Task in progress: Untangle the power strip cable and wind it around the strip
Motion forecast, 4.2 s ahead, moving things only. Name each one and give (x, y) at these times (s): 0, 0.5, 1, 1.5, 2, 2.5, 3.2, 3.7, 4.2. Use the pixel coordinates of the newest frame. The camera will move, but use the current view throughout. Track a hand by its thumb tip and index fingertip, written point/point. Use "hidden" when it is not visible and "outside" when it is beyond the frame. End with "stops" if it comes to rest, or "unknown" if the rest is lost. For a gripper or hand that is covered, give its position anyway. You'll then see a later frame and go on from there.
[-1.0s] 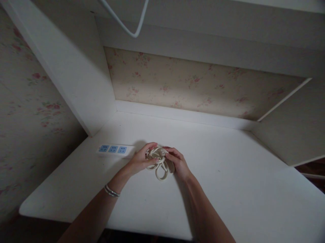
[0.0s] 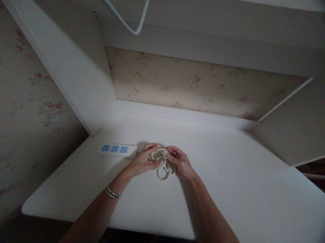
left hand: (161, 164)/(163, 149) (163, 154)/(162, 150) (163, 154)/(163, 151) (163, 157)/(163, 151) (163, 156)/(165, 153) (162, 152)/(164, 150) (153, 152)/(157, 148) (156, 150)/(156, 147) (159, 152)/(158, 147)

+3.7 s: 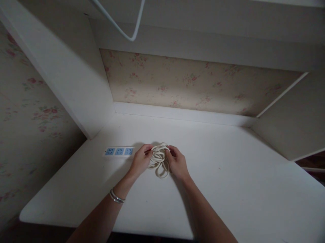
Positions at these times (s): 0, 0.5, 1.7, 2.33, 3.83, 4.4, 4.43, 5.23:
white power strip with tangled cable: (159, 159) (160, 160) (163, 166) (162, 167) (164, 160) (163, 154) (163, 154) (164, 158)
left hand: (154, 150)/(154, 147) (157, 153)/(156, 147) (159, 159)/(165, 157) (158, 156)/(164, 153) (161, 165)/(160, 150) (158, 153)/(157, 146) (159, 153)/(157, 146) (158, 150)/(160, 153)
right hand: (168, 150)/(166, 148) (166, 155)/(165, 147) (170, 149)/(164, 148) (168, 153)/(162, 157) (184, 144)/(185, 141) (183, 144)/(181, 145) (184, 144)/(182, 145) (185, 142)/(181, 141)

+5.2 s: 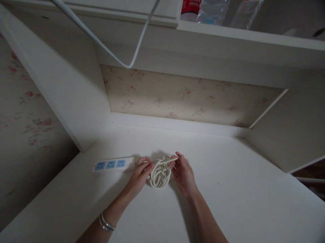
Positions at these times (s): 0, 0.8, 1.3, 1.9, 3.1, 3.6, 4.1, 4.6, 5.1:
white power strip with tangled cable: (159, 173) (156, 175) (159, 178) (160, 176) (157, 174) (158, 175) (154, 174) (150, 169) (153, 171)
left hand: (153, 164)/(156, 168) (151, 163)/(158, 166) (160, 177)/(163, 174) (160, 169)/(163, 166) (158, 169)/(161, 168) (156, 169)/(157, 172) (152, 169)/(150, 174) (138, 153)/(137, 161) (151, 167)/(159, 163)
right hand: (181, 156)/(177, 154) (172, 159)/(166, 162) (166, 166)/(164, 172) (175, 162)/(174, 161) (157, 173)/(162, 157) (171, 161)/(173, 163) (158, 175)/(156, 173) (138, 211)/(140, 191) (143, 190)/(143, 183)

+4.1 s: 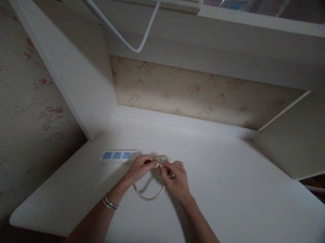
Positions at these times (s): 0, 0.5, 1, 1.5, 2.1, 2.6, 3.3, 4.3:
white power strip with tangled cable: (158, 167) (156, 162) (158, 164) (164, 169) (161, 162) stops
left hand: (157, 163)/(154, 167) (144, 146)/(143, 154) (157, 160)/(164, 157) (164, 169)/(166, 160) (154, 157)/(155, 153) (168, 180)/(170, 168) (162, 171)/(166, 167) (159, 161)/(163, 159)
right hand: (162, 169)/(161, 167) (143, 200)/(145, 182) (148, 181)/(148, 175) (194, 155)/(190, 157) (213, 154)/(215, 156) (179, 156)/(174, 159) (191, 154)/(189, 153) (166, 164)/(168, 157)

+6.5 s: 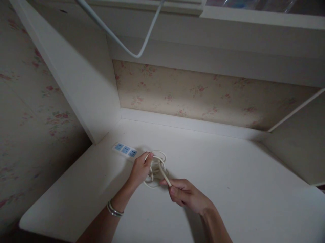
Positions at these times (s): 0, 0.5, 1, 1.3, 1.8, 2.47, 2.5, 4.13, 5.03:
white power strip with tangled cable: (156, 167) (154, 172) (152, 172) (151, 172) (153, 174) (153, 176) (153, 176) (195, 164) (178, 162)
left hand: (153, 154)/(154, 160) (154, 156)/(157, 161) (153, 155)/(157, 162) (152, 154)/(155, 158) (153, 155)/(155, 158) (152, 156)/(156, 159) (152, 156)/(156, 159) (118, 153)/(117, 160) (173, 164)/(170, 155)
right hand: (171, 188)/(159, 184) (167, 179)/(165, 187) (165, 177)/(157, 178) (167, 194)/(158, 193) (168, 184)/(162, 187) (189, 166)/(184, 170) (196, 162)/(191, 166) unknown

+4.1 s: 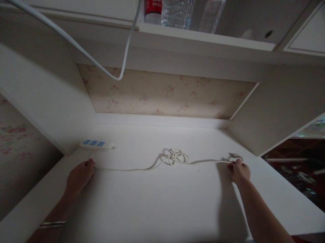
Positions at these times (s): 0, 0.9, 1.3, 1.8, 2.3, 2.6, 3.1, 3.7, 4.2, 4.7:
white power strip with tangled cable: (172, 157) (151, 158) (146, 158) (149, 166) (147, 163) (149, 163) (148, 164) (148, 167) (149, 160) (148, 160)
left hand: (93, 161)/(94, 167) (147, 160)/(145, 153) (135, 158)/(137, 162) (136, 162)/(141, 165) (142, 163)/(142, 161) (146, 167)/(149, 161) (145, 168)/(145, 166) (149, 172)/(150, 175) (144, 165)/(143, 171) (143, 164)/(146, 164)

